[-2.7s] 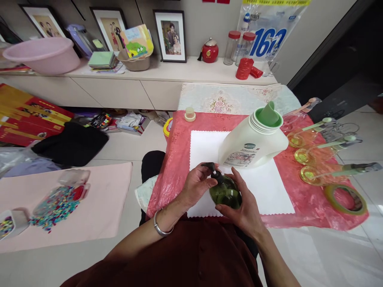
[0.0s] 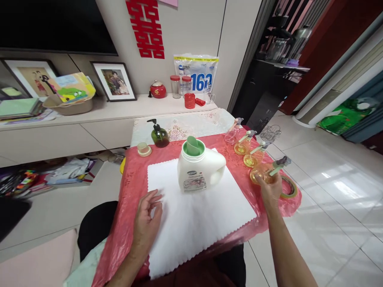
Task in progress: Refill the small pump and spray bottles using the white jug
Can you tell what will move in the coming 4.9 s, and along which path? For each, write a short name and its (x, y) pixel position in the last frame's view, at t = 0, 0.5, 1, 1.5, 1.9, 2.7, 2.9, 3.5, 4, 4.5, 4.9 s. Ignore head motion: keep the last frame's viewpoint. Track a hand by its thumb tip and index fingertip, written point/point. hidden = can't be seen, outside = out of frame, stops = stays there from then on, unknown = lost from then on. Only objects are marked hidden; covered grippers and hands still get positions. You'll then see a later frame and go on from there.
ribbed yellow spray bottle: hidden (197, 249) outside (164, 266) (157, 255) (237, 192) (240, 164) (222, 139) (219, 138) (218, 136) (217, 135)
grey trigger spray head: hidden (213, 219) (154, 253) (132, 258) (131, 235) (111, 212) (129, 215) (126, 217) (126, 217) (127, 217) (129, 217)
left hand: (161, 202)/(157, 191) (190, 226)/(200, 208) (173, 275)/(185, 237) (178, 255)/(184, 232) (177, 252)/(182, 218) (148, 214)/(156, 198) (158, 221)/(166, 206) (158, 223)/(166, 208) stops

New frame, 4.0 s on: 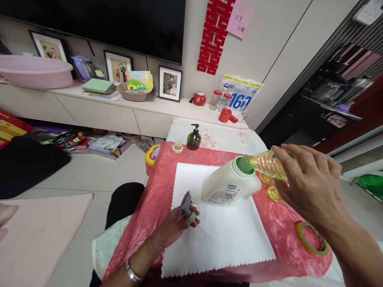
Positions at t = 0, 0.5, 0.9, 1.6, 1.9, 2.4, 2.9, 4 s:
ribbed yellow spray bottle: (272, 165) (272, 163) (272, 162) (272, 161) (272, 161) (278, 156) (287, 153) (280, 223)
grey trigger spray head: (186, 206) (187, 207) (187, 207) (187, 208) (187, 208) (187, 209) (187, 209) (183, 196)
left hand: (189, 223)/(195, 211) (190, 224)/(195, 211) (189, 224)/(195, 212) (190, 225)/(195, 212) (190, 225)/(195, 212) (189, 226)/(195, 212) (190, 226)/(195, 213) (187, 206)/(190, 199)
right hand: (286, 173)/(277, 151) (288, 169)/(275, 150) (285, 166)/(275, 149) (285, 163)/(274, 149) (284, 163)/(272, 148) (285, 162)/(271, 147) (288, 158)/(271, 145) (272, 236)/(276, 199)

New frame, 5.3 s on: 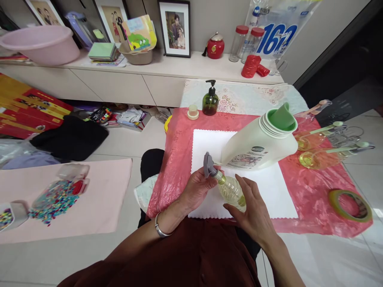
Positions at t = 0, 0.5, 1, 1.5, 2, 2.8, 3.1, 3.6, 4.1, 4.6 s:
ribbed yellow spray bottle: (232, 191) (231, 194) (229, 198) (228, 198) (227, 198) (224, 198) (225, 198) (223, 197) (219, 197) (216, 198)
left hand: (220, 180)/(220, 169) (220, 182)/(222, 171) (219, 179)/(219, 171) (216, 179)/(218, 169) (215, 176)/(217, 169) (215, 180)/(213, 169) (214, 178)/(216, 169) (213, 177)/(216, 168) (211, 179)/(214, 168) (209, 181)/(206, 170)
right hand: (228, 200)/(236, 175) (228, 204)/(234, 178) (224, 205)/(231, 181) (225, 206)/(231, 181) (224, 205)/(230, 181) (221, 208)/(226, 182) (221, 206)/(227, 181) (221, 205)/(226, 180) (219, 206)/(223, 179) (216, 209)/(220, 181)

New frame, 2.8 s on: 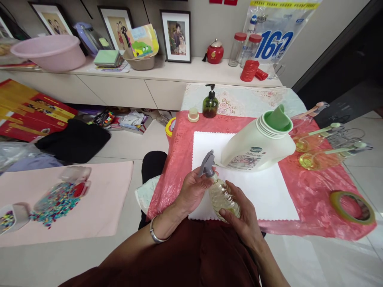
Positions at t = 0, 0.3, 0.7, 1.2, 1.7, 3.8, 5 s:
ribbed yellow spray bottle: (224, 199) (225, 199) (223, 198) (220, 199) (216, 200) (208, 117) (208, 117)
grey trigger spray head: (208, 164) (209, 163) (209, 163) (207, 162) (205, 165) (214, 96) (214, 96)
ribbed yellow spray bottle: (314, 162) (314, 162) (314, 162) (314, 162) (314, 162) (314, 161) (232, 227)
grey trigger spray head: (353, 147) (353, 147) (353, 147) (353, 147) (353, 147) (362, 146) (259, 214)
left hand: (215, 179)/(213, 169) (214, 177)/(216, 170) (212, 176)/(216, 169) (211, 178)/(214, 168) (209, 181)/(206, 171) (196, 143)/(193, 134) (236, 219)/(238, 205)
right hand: (221, 208)/(226, 182) (221, 206)/(227, 181) (221, 205)/(226, 181) (219, 206)/(223, 179) (216, 209)/(220, 182) (317, 155)/(324, 156) unknown

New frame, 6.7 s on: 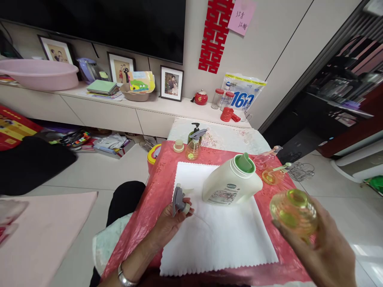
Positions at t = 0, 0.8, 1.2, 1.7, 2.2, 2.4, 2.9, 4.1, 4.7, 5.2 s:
ribbed yellow spray bottle: (293, 214) (273, 164) (271, 162) (271, 161) (271, 159) (272, 160) (274, 157) (291, 150) (249, 227) (225, 231)
grey trigger spray head: (179, 202) (180, 203) (181, 204) (181, 204) (182, 204) (182, 204) (182, 204) (183, 202) (170, 187) (177, 193)
left hand: (184, 214)/(186, 201) (184, 217)/(188, 205) (185, 217)/(188, 205) (186, 217)/(189, 205) (185, 218)/(189, 205) (185, 218)/(189, 205) (185, 218)/(189, 205) (185, 216)/(190, 204) (177, 197)/(178, 187) (187, 206)/(186, 193)
right hand: (277, 219)/(298, 195) (277, 173)/(281, 150) (282, 167)/(278, 147) (281, 165)/(275, 146) (285, 162)/(275, 146) (286, 162)/(274, 145) (285, 161)/(271, 145) (290, 158)/(269, 146) (252, 237)/(251, 208) (227, 241)/(229, 213)

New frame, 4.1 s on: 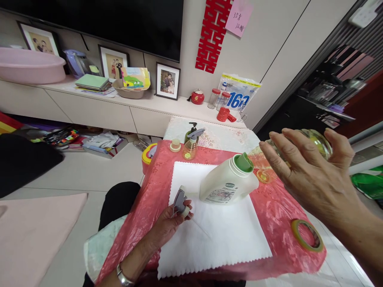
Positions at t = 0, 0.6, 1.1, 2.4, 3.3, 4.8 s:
ribbed yellow spray bottle: (287, 151) (246, 225) (223, 230) (215, 235) (209, 238) (197, 248)
grey trigger spray head: (181, 203) (168, 188) (175, 193) (180, 200) (186, 204) (190, 199)
left hand: (183, 217)/(187, 204) (176, 197)/(175, 187) (185, 206)/(184, 194) (190, 214)/(189, 202) (194, 219)/(197, 210) (190, 213)/(193, 208)
right hand: (287, 158)/(267, 146) (249, 234)/(248, 206) (224, 239)/(226, 212) (212, 247)/(219, 217) (206, 250)/(213, 220) (206, 252)/(196, 231)

